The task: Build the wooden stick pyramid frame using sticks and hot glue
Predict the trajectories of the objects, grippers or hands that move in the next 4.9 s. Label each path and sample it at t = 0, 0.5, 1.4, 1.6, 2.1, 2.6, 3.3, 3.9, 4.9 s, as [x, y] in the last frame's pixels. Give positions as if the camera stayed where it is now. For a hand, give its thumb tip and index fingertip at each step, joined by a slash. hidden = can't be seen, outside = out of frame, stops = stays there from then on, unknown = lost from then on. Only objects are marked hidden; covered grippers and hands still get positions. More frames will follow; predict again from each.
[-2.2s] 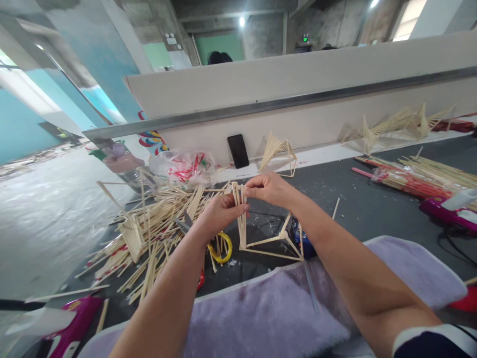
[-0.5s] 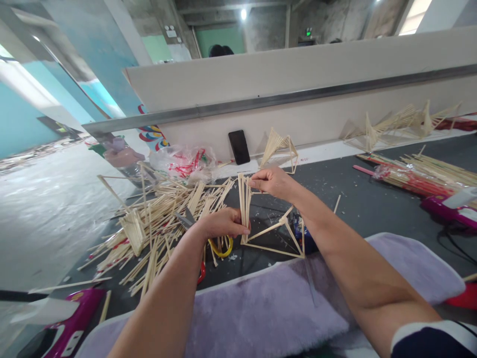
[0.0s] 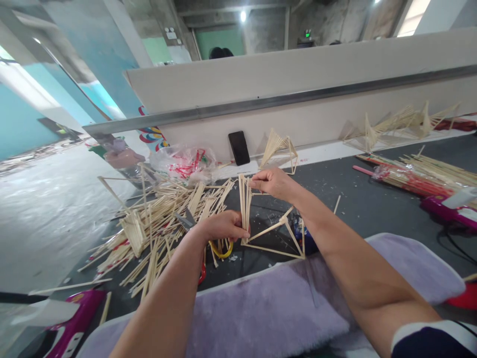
left hand: [250, 237]/[248, 239] [252, 237]/[251, 237] [255, 224]/[250, 231] [254, 224]/[249, 231] [253, 230]/[249, 233] [252, 237]/[249, 238] stops

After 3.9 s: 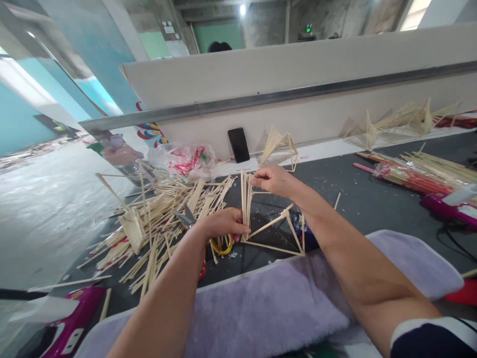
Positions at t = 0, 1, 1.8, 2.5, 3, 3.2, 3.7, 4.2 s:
wooden stick pyramid frame: [269, 216] [269, 216] [269, 215] [270, 213] [269, 209] [266, 207] [254, 195] [254, 196]
left hand: [251, 234]/[248, 235] [251, 234]/[248, 235] [251, 233]/[249, 234] [251, 232]/[248, 233] [250, 230]/[248, 232] [246, 226]/[244, 230] [248, 215]/[242, 215] [247, 217]/[244, 218]
right hand: [251, 182]/[264, 187] [251, 182]/[261, 188] [251, 182]/[262, 187] [252, 187]/[260, 187] [260, 178]/[255, 179] [263, 165]/[262, 170] [277, 149]/[275, 154] [272, 155]/[269, 155]

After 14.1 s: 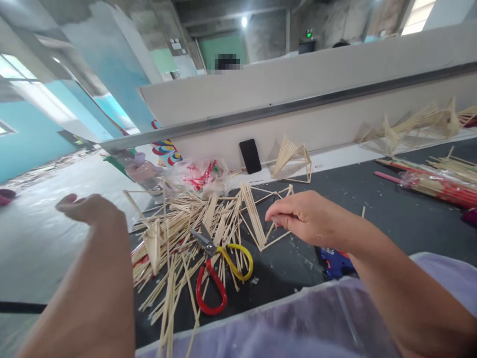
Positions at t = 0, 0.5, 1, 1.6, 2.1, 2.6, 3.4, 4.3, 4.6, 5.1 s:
red and yellow handled scissors: [216, 259] [216, 259] [216, 259] [216, 259] [217, 260] [213, 264] hidden [194, 269] stops
right hand: [277, 219]/[269, 225] [324, 216]/[329, 218] [286, 211]/[282, 214] [277, 211]/[284, 218] [249, 265]/[247, 258] [245, 265]/[243, 247] [244, 282]/[238, 285] [246, 282]/[247, 281] [242, 287]/[246, 285] [253, 318]/[245, 324]

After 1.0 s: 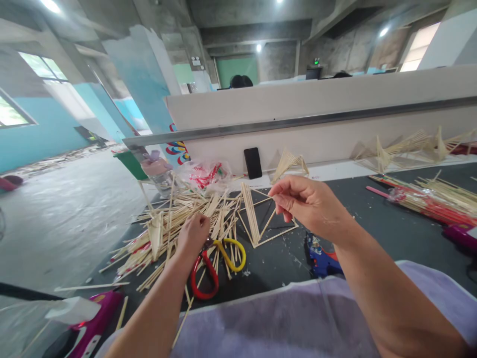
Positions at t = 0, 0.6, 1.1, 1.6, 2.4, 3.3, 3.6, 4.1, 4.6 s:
red and yellow handled scissors: [212, 251] [212, 251] [213, 250] [209, 251] hidden [193, 252] stops
left hand: [207, 219]/[208, 223] [202, 218]/[195, 210] [203, 225]/[196, 218] [199, 226]/[192, 216] unknown
right hand: [276, 198]/[273, 201] [269, 200]/[275, 208] [242, 255]/[241, 249] [239, 255]/[238, 241] [236, 270]/[230, 272] [238, 270]/[239, 269] [234, 274]/[238, 273] [241, 300]/[233, 306] outside

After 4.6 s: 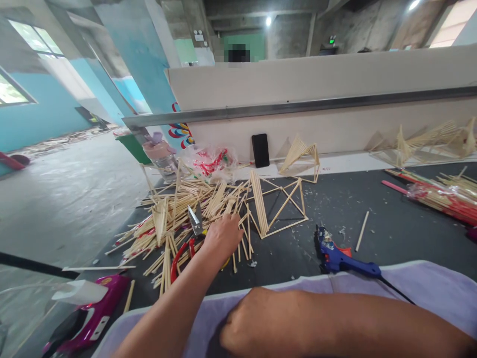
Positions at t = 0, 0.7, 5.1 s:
left hand: [241, 230]/[238, 224] [245, 230]/[236, 232] [156, 241]/[154, 243]
right hand: [243, 357]/outside [247, 348]/[235, 348] [239, 347]/[236, 344]

